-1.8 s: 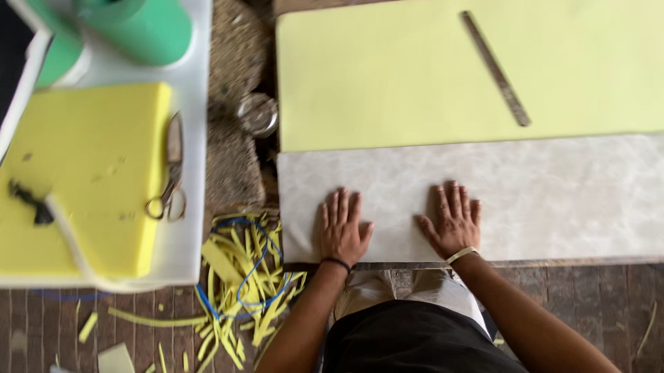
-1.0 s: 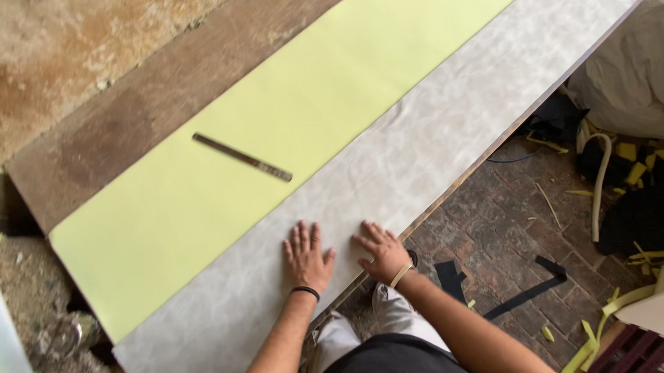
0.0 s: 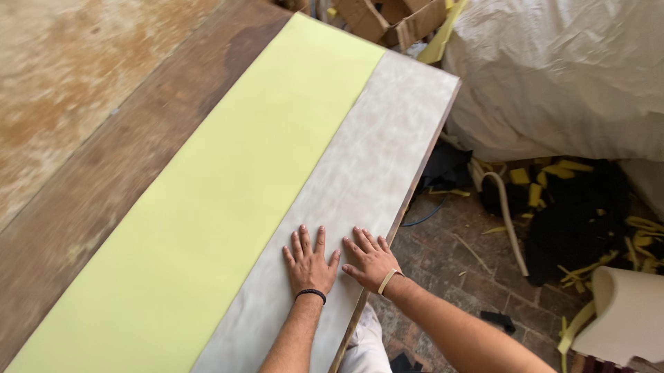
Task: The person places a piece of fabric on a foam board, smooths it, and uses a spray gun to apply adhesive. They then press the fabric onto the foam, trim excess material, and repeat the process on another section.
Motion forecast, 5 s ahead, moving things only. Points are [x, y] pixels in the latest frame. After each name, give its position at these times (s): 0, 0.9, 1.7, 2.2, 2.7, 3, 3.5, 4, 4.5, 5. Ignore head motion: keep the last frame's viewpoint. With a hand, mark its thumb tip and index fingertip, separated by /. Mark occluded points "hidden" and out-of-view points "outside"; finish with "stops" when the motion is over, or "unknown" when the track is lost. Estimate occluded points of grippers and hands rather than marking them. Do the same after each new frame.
left hand: [337, 252]/[319, 227] [391, 132]/[371, 115] [373, 214]/[345, 206] [323, 313]/[286, 319] outside outside outside outside outside outside
right hand: [341, 269]/[344, 238] [392, 119]/[390, 101] [375, 160]/[365, 140] [340, 275]/[314, 255] outside/[233, 345] outside outside outside outside outside

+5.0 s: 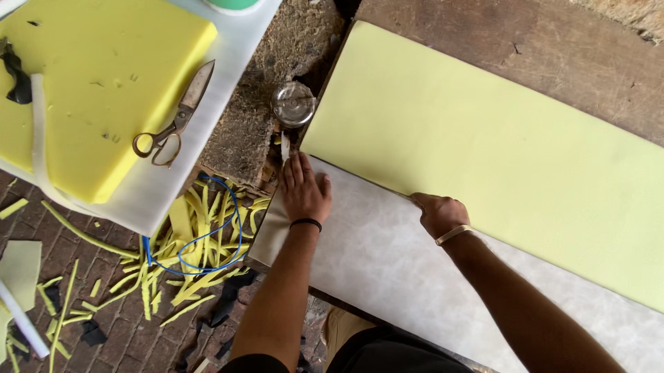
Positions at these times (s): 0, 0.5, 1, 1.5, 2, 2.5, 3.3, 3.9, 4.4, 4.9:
long metal ruler blade: [365, 178] [425, 205] [509, 235] [602, 282] outside outside outside outside outside outside
wide yellow foam sheet: [529, 161] [529, 161] [529, 161] [529, 161] [529, 161] [529, 161] [529, 161] [529, 161] [529, 161] outside
left hand: [328, 175]/[300, 150] [372, 198]/[339, 175] [501, 264]/[473, 236] [559, 282]/[534, 253] [597, 302]/[579, 272] outside outside outside outside outside
right hand: [429, 205]/[419, 201] [484, 232]/[472, 226] [562, 261]/[543, 249] [655, 308]/[635, 294] outside outside outside outside outside outside

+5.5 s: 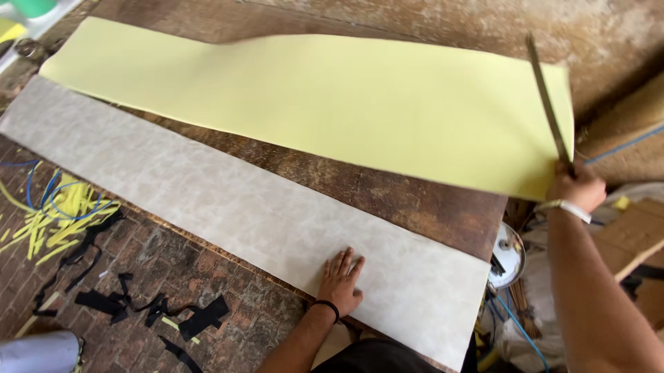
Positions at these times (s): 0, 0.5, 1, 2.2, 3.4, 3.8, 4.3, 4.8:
long metal ruler blade: [549, 108] [393, 167] [244, 160] [136, 103] [113, 60] [94, 75] [166, 56] [162, 50]
wide yellow foam sheet: [301, 95] [327, 92] [327, 92] [327, 92] [327, 92] [162, 58] [211, 70] [291, 82]
pale gray marbled fabric strip: [228, 204] [228, 204] [228, 204] [228, 204] [228, 204] [228, 204] [228, 204] [215, 191]
left hand: [359, 294]/[361, 257] [338, 287]/[336, 260] [221, 245]/[213, 233] [101, 199]/[111, 201] [100, 101]/[116, 104] [129, 70]/[138, 65] [130, 86]/[137, 85] [99, 107]/[97, 97]
right hand: [561, 164]/[572, 159] [424, 212]/[422, 212] [279, 194]/[279, 192] [159, 119]/[162, 122] [137, 99]/[134, 100] [125, 103]/[123, 109] [170, 92]/[181, 94] [149, 123]/[154, 124]

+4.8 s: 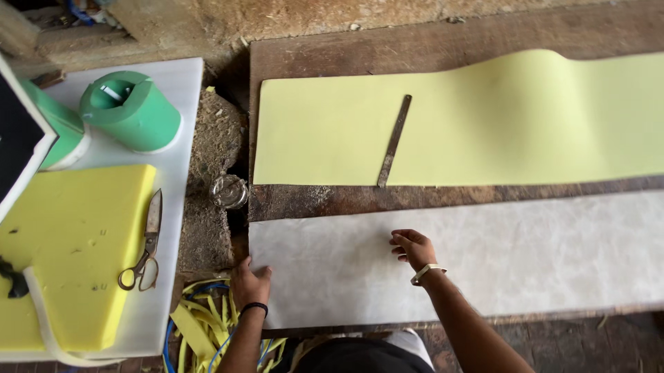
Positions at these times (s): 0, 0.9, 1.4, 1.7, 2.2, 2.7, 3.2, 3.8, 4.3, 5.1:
pale gray marbled fabric strip: [493, 261] [525, 244] [592, 233] [640, 231] outside outside outside outside stops
left hand: [270, 267]/[248, 256] [281, 261]/[268, 258] [534, 237]/[513, 239] [631, 221]/[618, 223] outside outside outside outside [631, 342]/[609, 331] [398, 331]/[393, 324]
right hand: [398, 236]/[393, 234] [480, 304]/[474, 300] [640, 331]/[627, 324] outside outside outside outside outside outside/[642, 241] [442, 284]/[420, 248]

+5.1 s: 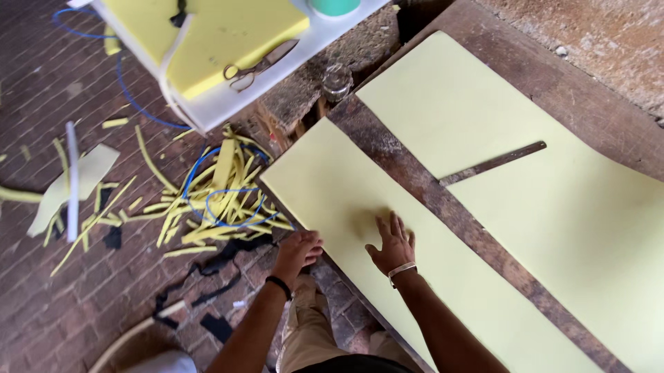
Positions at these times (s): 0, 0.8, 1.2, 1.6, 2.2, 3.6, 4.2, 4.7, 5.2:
metal spray gun: hidden [358, 102] [335, 79] [300, 72] [425, 174] outside [511, 225] [411, 140] [368, 168]
thin blue air hose: [213, 202] [213, 202] [213, 202] [213, 202] [326, 303] outside [344, 337] [277, 284] [282, 296]
left hand: [313, 238]/[316, 237] [362, 114]/[351, 81] [329, 90]/[337, 50] [295, 48]/[289, 2] [388, 235]/[365, 187] outside [365, 346]/[348, 334] [293, 285]/[281, 281] [295, 300]/[285, 290]
right hand: [368, 248]/[379, 216] [326, 202]/[358, 168] [325, 201]/[356, 166] [317, 185]/[352, 163] [393, 202]/[408, 188] outside [488, 262]/[488, 261] [386, 178]/[390, 179] [359, 212]/[360, 201]

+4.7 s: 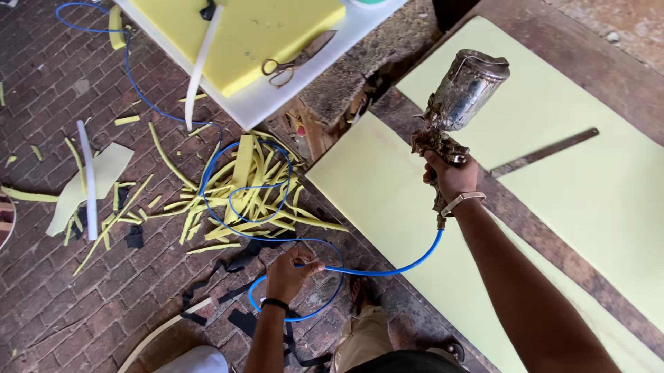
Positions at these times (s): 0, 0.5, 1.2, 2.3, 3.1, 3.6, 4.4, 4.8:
metal spray gun: [452, 116] [405, 146] outside [487, 216] [620, 294] outside [619, 310] [509, 216]
thin blue air hose: [306, 265] [311, 275] [450, 372] [334, 324] [404, 312] [486, 363] [404, 347] [340, 306]
left hand: [323, 267]/[310, 262] [325, 281]/[313, 272] outside [362, 352]/[348, 342] [438, 346]/[428, 324] outside outside/[428, 366] [362, 331]/[350, 315]
right hand: [426, 155]/[429, 157] [398, 190]/[398, 179] outside [467, 268]/[466, 249] [577, 333]/[578, 322] outside [582, 354]/[583, 335] [480, 261]/[483, 259]

